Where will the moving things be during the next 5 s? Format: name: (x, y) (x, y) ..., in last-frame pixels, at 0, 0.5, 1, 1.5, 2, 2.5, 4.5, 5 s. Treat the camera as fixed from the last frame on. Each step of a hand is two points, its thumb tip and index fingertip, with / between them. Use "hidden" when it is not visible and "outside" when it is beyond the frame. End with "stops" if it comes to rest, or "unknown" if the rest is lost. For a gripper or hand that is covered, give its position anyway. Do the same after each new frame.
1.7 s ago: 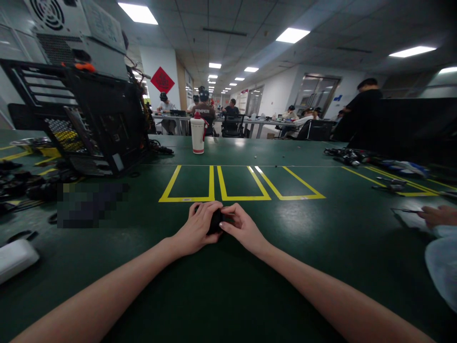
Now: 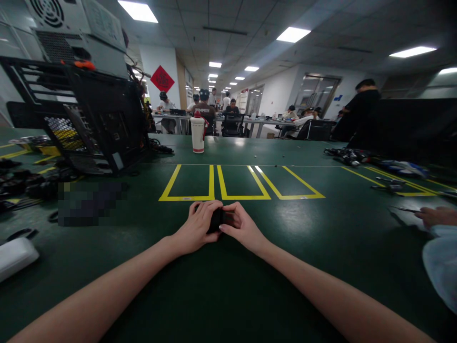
black computer mouse: (216, 220) (216, 220) (216, 219) (216, 220) (217, 219) (216, 219) outside outside
right hand: (222, 227)/(223, 212) (222, 226)/(223, 211) (223, 224)/(223, 209) (224, 225)/(224, 210) (224, 225)/(226, 214) (223, 229)/(224, 213) outside/(34, 328) (234, 237)/(233, 226)

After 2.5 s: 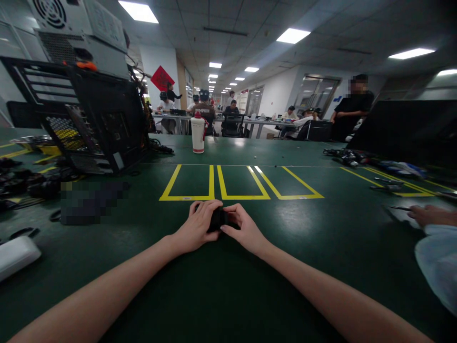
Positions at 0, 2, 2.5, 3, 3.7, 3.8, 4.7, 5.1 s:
black computer mouse: (216, 219) outside (81, 342) (111, 317) (219, 199) (219, 202) (220, 208) (220, 208)
right hand: (223, 229)/(224, 213) outside/(39, 325) (234, 237)/(233, 226) (230, 237)/(228, 229) (222, 196)/(220, 193) (224, 200)/(221, 195) (226, 208)/(224, 199) (227, 206)/(225, 201)

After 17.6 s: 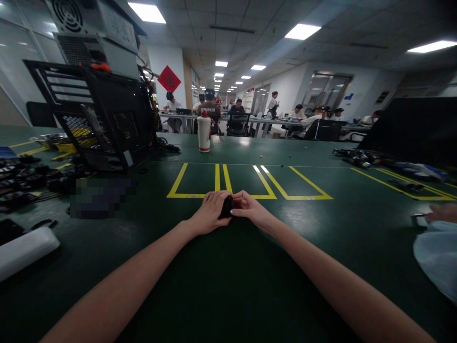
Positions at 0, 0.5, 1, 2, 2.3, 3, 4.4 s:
right hand: (233, 212)/(233, 200) (232, 209)/(232, 199) (232, 207)/(231, 198) (233, 202)/(231, 198) (233, 214)/(233, 200) (233, 204)/(233, 199) (233, 212)/(233, 201)

